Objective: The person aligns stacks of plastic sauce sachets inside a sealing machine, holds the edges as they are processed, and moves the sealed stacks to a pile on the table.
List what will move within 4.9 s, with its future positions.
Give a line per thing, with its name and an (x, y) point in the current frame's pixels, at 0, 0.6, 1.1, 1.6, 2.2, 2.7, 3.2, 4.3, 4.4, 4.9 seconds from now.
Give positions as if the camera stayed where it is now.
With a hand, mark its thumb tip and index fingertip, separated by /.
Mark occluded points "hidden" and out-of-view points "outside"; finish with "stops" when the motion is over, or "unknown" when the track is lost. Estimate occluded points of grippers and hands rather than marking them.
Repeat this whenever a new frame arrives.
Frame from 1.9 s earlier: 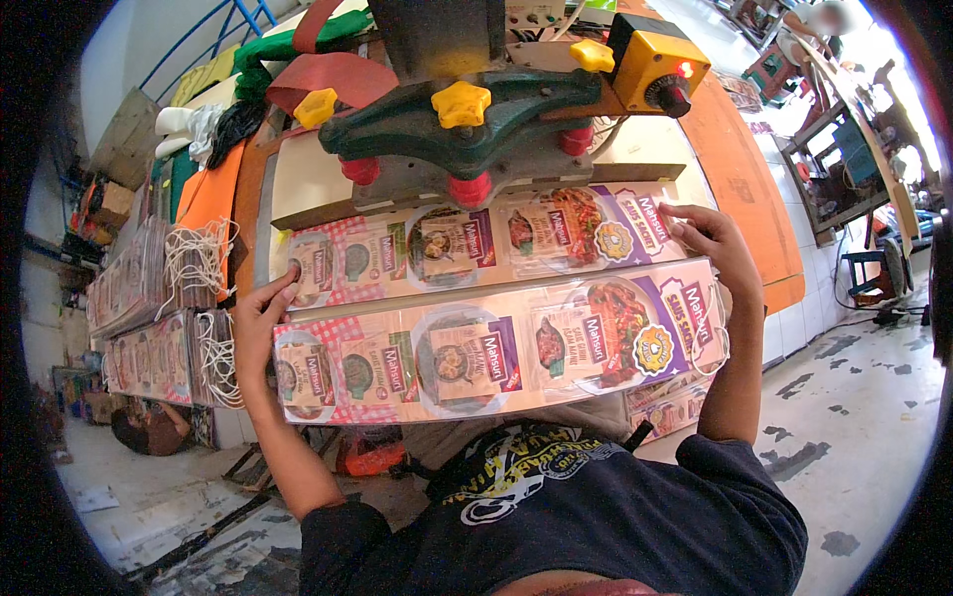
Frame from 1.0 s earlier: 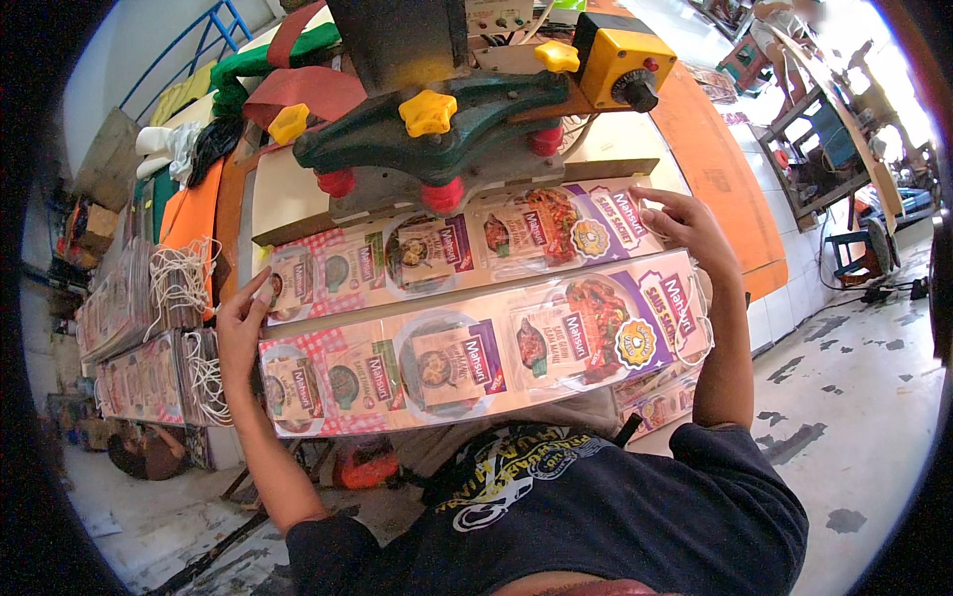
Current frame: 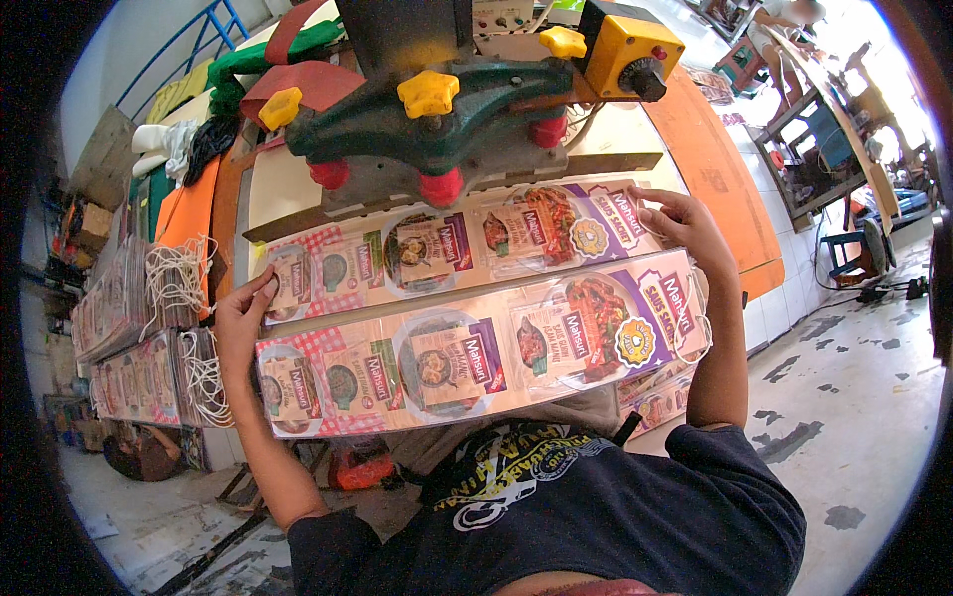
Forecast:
printed sachet display card in plastic sleeve: (454, 246) (455, 237) (456, 236) (456, 236) (473, 255) (516, 295) (637, 301) (541, 360) (542, 359) (603, 308)
left hand: (271, 285)/(270, 271) (244, 276)/(246, 256) (258, 278)/(256, 259) (257, 280)/(255, 261) (251, 296)/(242, 267) (282, 394)/(279, 342) (421, 388)/(427, 337) (520, 373)/(519, 337) (523, 373)/(521, 335) (534, 371)/(524, 317)
right hand: (642, 214)/(638, 198) (659, 199)/(646, 184) (662, 199)/(648, 185) (662, 200)/(650, 190) (691, 204)/(676, 191) (758, 222)/(759, 187) (691, 177)/(677, 117) (478, 289)/(454, 275) (482, 290)/(458, 276) (524, 179)/(532, 158)

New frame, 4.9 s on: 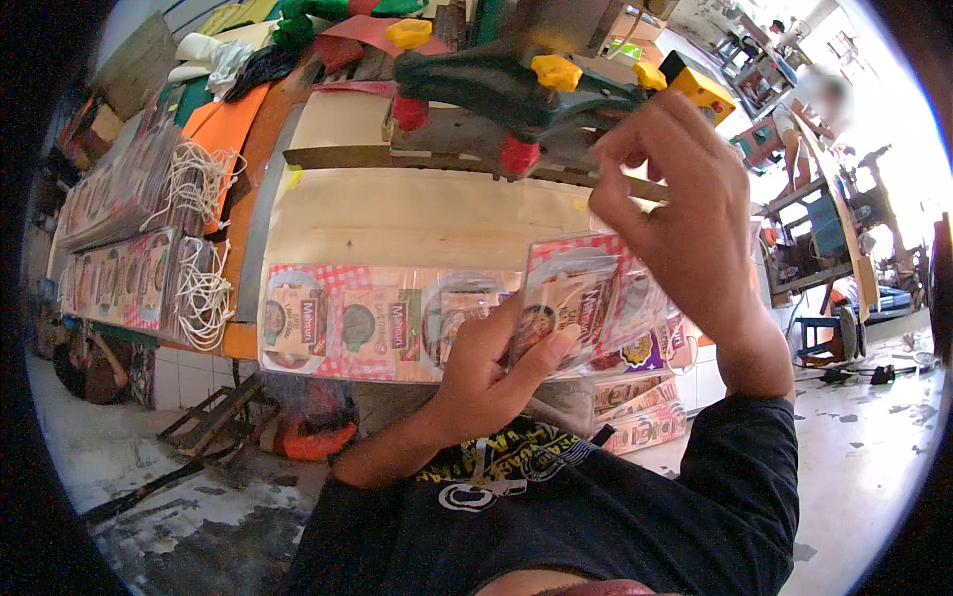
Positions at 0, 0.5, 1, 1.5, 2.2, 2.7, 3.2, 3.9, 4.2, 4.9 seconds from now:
printed sachet display card in plastic sleeve: (633, 295) (603, 307) (512, 295) (505, 296) (547, 299) (530, 290) (406, 328) (358, 350) (372, 363) (405, 311)
thin clear plastic trim strip: (593, 186) (713, 177) (789, 208) (679, 211) (642, 221) (674, 195) (763, 219) (795, 281) (801, 273) hidden
left hand: (567, 338)/(560, 293) (328, 375)/(309, 312) (243, 350)/(228, 297) (239, 344)/(223, 290) (245, 353)/(231, 291) (238, 353)/(222, 299) (173, 362)/(165, 322) (144, 356)/(146, 330) (153, 350)/(152, 333) (156, 338)/(136, 332)
right hand: (612, 170)/(627, 155) (773, 138)/(779, 142) (824, 185)/(824, 187) (701, 198)/(692, 187) (662, 226)/(658, 217) (700, 191)/(703, 186) (803, 202)/(805, 201) (833, 277)/(835, 283) (832, 260)/(829, 266) (799, 230)/(761, 203)

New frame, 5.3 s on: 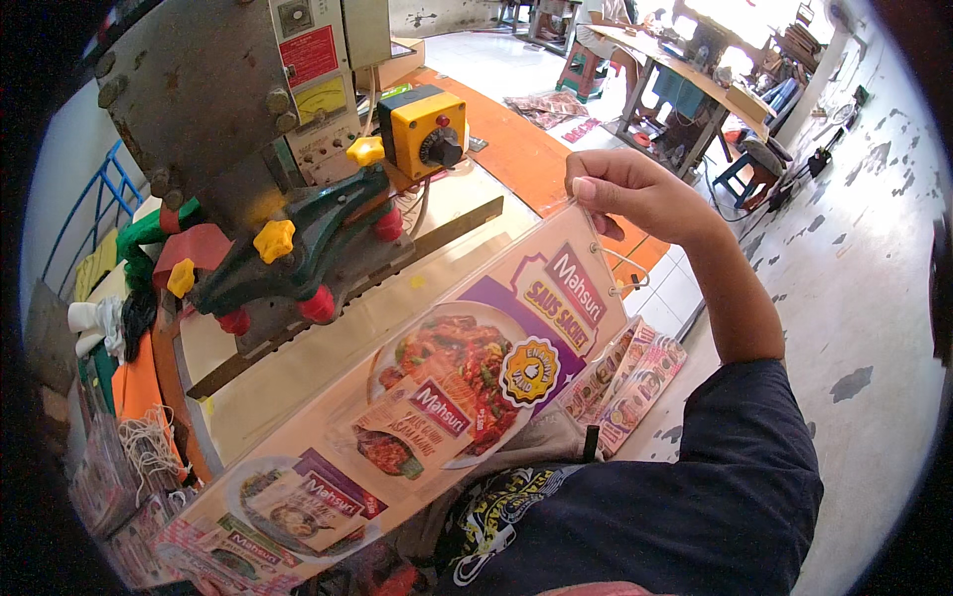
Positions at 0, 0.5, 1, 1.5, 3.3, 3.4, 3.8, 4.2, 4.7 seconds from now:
printed sachet display card in plastic sleeve: (343, 469) (356, 441) (321, 457) (329, 427) (403, 418) (402, 416) (390, 426) hidden hidden
stack of printed sachet display cards: (458, 440) (458, 440) (458, 440) (458, 440) (438, 453) (437, 452) (420, 457) (365, 358) (364, 347)
left hand: outside/(199, 571) outside/(200, 561) (214, 591)/(197, 567) (215, 565)/(197, 541) (253, 513)/(249, 516) (251, 513)/(248, 515) (228, 528)/(218, 512) (206, 491)/(177, 463) (207, 466)/(191, 455)
right hand: (575, 186)/(595, 214) (595, 127)/(616, 136) (651, 136)/(663, 142) (670, 351)/(639, 354) (563, 310)/(570, 305) (564, 310)/(569, 304) (578, 307)/(564, 280) (548, 273)/(533, 225) (525, 265)/(523, 235)

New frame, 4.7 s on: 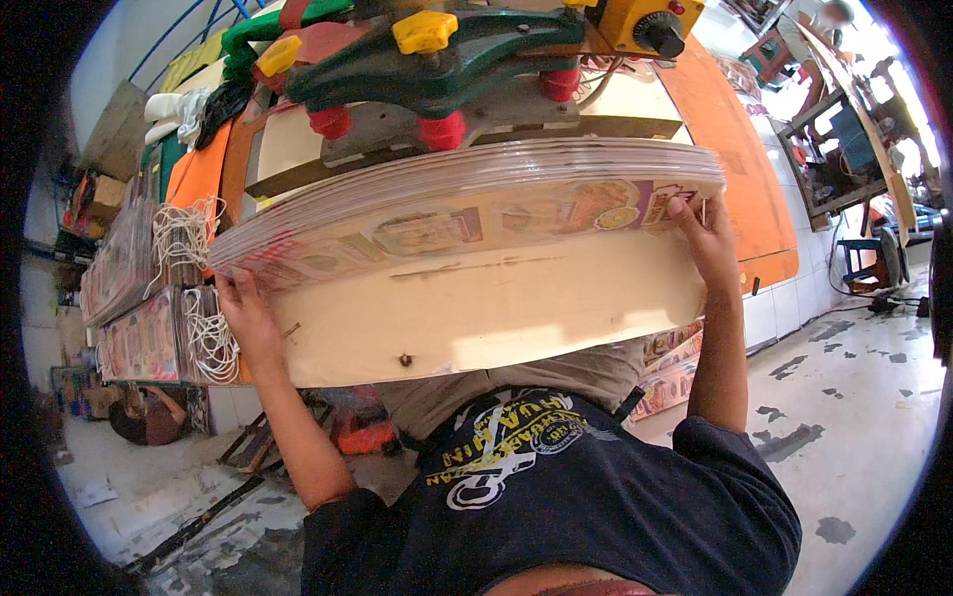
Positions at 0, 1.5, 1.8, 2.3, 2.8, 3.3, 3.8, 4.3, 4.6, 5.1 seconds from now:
stack of printed sachet display cards: (469, 201) (438, 206) (416, 209) stops
left hand: (236, 271)/(224, 255) (378, 258)/(374, 218) (377, 266)/(379, 234) (378, 268)/(380, 243) (385, 277)/(374, 256) (391, 282)/(374, 263) (386, 279)/(366, 260) (383, 279)/(365, 260) (380, 273)/(359, 249) (378, 271)/(358, 248)
right hand: (671, 202)/(679, 171) (526, 228)/(496, 189) (495, 235)/(476, 200) (495, 236)/(490, 196) (497, 258)/(478, 209) (497, 250)/(471, 180) (500, 256)/(474, 195) (500, 269)/(472, 200) (491, 256)/(460, 172) (495, 253)/(471, 179)

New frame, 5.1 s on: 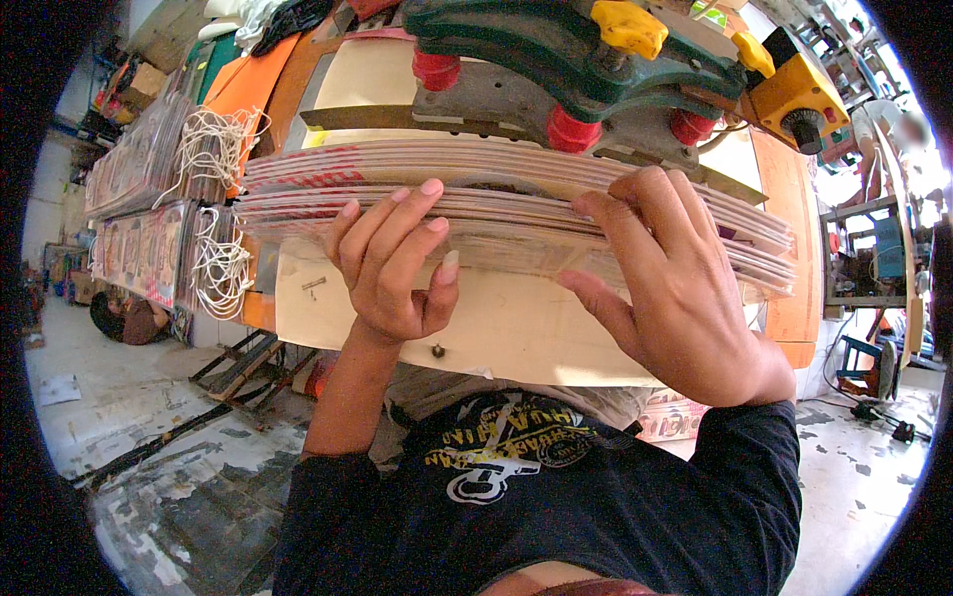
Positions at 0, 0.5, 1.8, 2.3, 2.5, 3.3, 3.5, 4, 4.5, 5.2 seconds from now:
stack of printed sachet display cards: (509, 200) (511, 200) (509, 201) (509, 201) (507, 202) (507, 220) (533, 228) (537, 233) (545, 233) (560, 226)
right hand: (586, 279)/(593, 197) (582, 285)/(593, 207) (574, 274)/(587, 200) (575, 259)/(581, 163) (578, 256)/(585, 160) (581, 268)/(591, 195) (575, 274)/(585, 199) (539, 282)/(572, 210) (524, 279)/(570, 217) (515, 267)/(561, 205)

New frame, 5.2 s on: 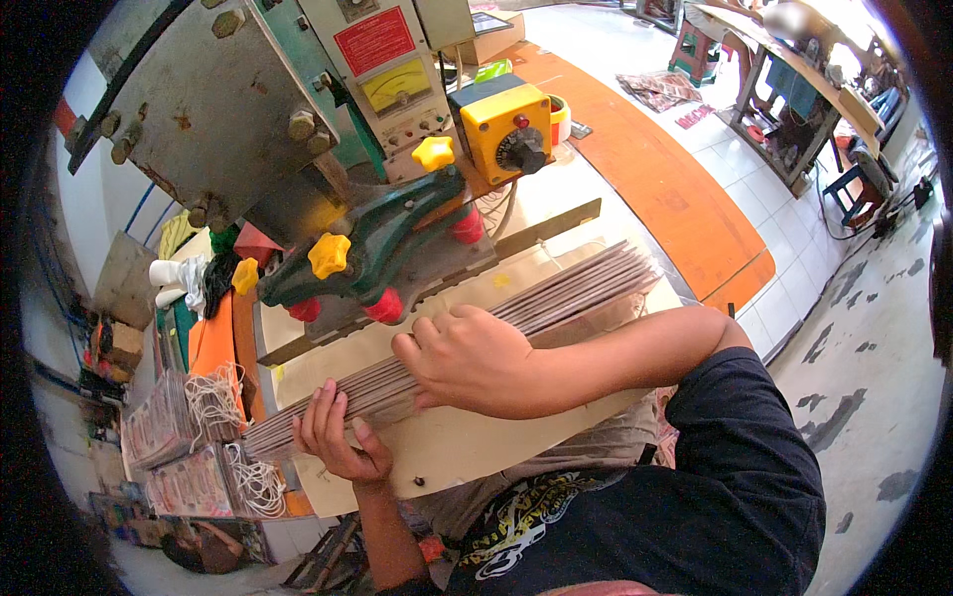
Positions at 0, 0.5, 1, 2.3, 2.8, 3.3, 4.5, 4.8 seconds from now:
stack of printed sachet display cards: (439, 358) (441, 351) (442, 351) (430, 364) (432, 363) (437, 363) (427, 371) (420, 373)
left hand: (356, 423)/(338, 397) (352, 423)/(332, 397) (244, 465)/(217, 453) (216, 447)/(253, 436) (215, 451)/(252, 435) (214, 450)/(252, 433) (224, 450)/(259, 432) (224, 451)/(259, 432)
right hand: (430, 401)/(425, 346) (424, 395)/(419, 343) (420, 399)/(419, 347) (425, 399)/(425, 345) (428, 399)/(424, 344) (427, 399)/(425, 344) (461, 386)/(441, 328) (567, 343)/(553, 252)

